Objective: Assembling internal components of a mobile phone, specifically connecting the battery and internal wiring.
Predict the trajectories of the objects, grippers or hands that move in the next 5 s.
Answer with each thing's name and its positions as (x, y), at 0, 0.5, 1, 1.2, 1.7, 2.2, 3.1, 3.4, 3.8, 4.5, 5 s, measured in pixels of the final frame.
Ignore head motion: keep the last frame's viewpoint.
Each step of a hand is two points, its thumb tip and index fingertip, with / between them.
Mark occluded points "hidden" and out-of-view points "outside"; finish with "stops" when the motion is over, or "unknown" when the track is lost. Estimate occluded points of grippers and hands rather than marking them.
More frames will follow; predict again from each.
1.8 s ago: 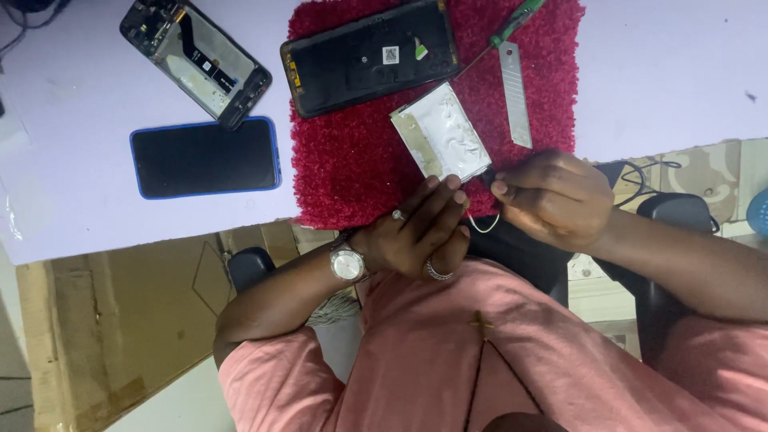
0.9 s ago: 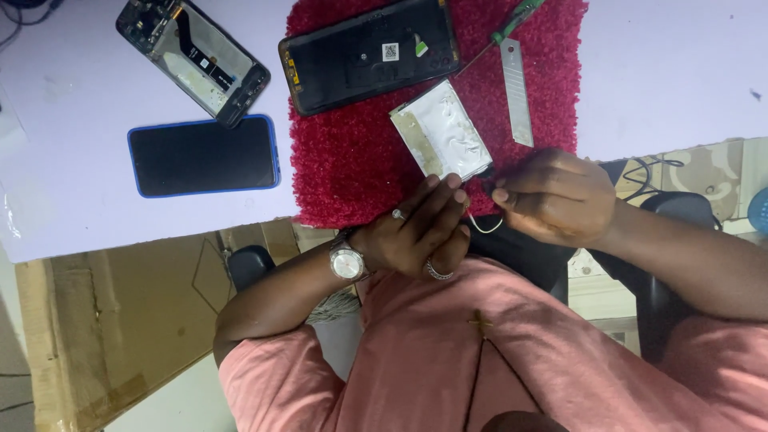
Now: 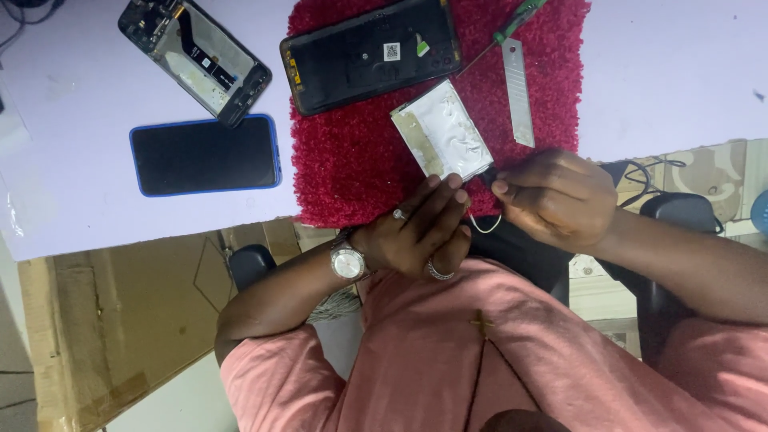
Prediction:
left hand: (466, 239)/(463, 231) (470, 240)/(460, 230) (469, 236)/(462, 231) (466, 238)/(464, 231) (464, 238)/(466, 229) (466, 237)/(465, 228) (471, 227)/(471, 230) (473, 235)/(472, 229) (476, 230)/(479, 224) (473, 223)/(477, 217) (473, 224)/(481, 217)

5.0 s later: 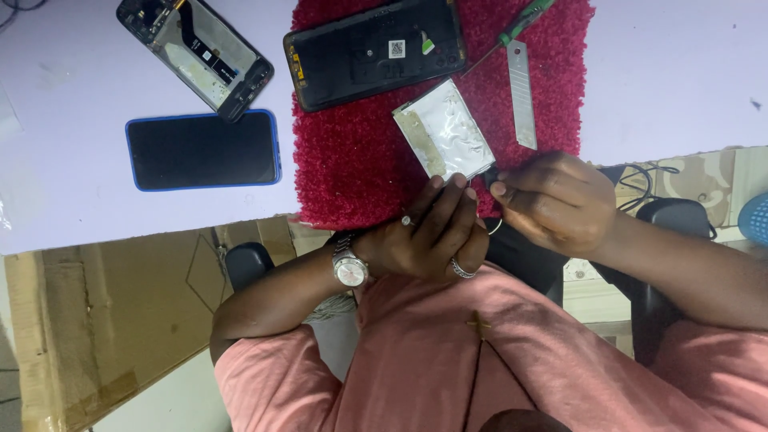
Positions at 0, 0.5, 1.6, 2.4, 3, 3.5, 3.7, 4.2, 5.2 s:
left hand: (476, 224)/(484, 217) (474, 229)/(466, 236) (470, 247)/(462, 237) (471, 255)/(461, 238) (468, 247)/(458, 239) (472, 228)/(474, 224) stops

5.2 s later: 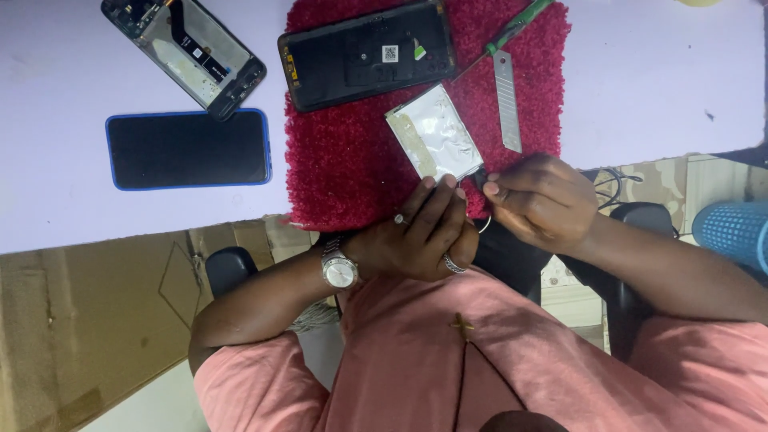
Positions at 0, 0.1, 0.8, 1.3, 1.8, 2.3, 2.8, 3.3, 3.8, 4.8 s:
left hand: (469, 226)/(468, 218) (468, 231)/(466, 218) (471, 233)/(468, 217) (468, 230)/(469, 216) (466, 229)/(466, 217) (469, 226)/(467, 217) (469, 220)/(467, 214) (470, 221)/(469, 217) (469, 209)/(466, 215) (467, 204)/(468, 217)

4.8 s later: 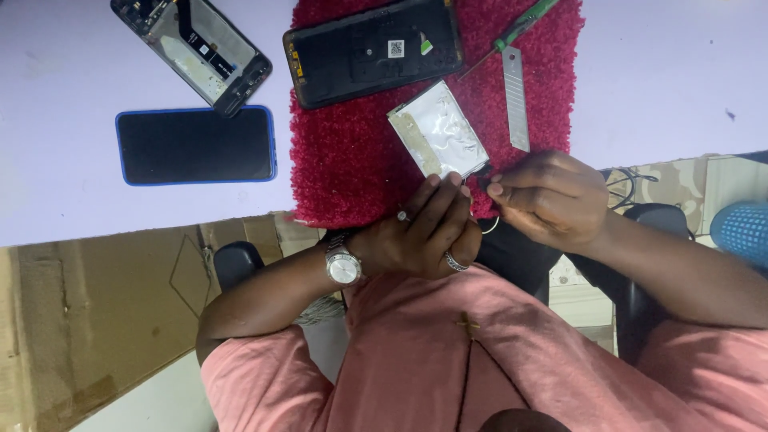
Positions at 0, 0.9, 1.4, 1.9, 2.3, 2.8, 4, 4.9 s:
left hand: (471, 204)/(471, 217) (475, 220)/(466, 222) (472, 222)/(466, 224) (475, 223)/(467, 224) (475, 225)/(469, 217) (475, 219)/(470, 221) (475, 223)/(468, 217) (471, 223)/(466, 217)
right hand: (492, 191)/(490, 197) (516, 172)/(514, 166) (517, 182)/(507, 187) (509, 187)/(506, 187) (513, 201)/(492, 192) (517, 205)/(495, 193) (515, 205)/(493, 191) (508, 197)/(493, 188)

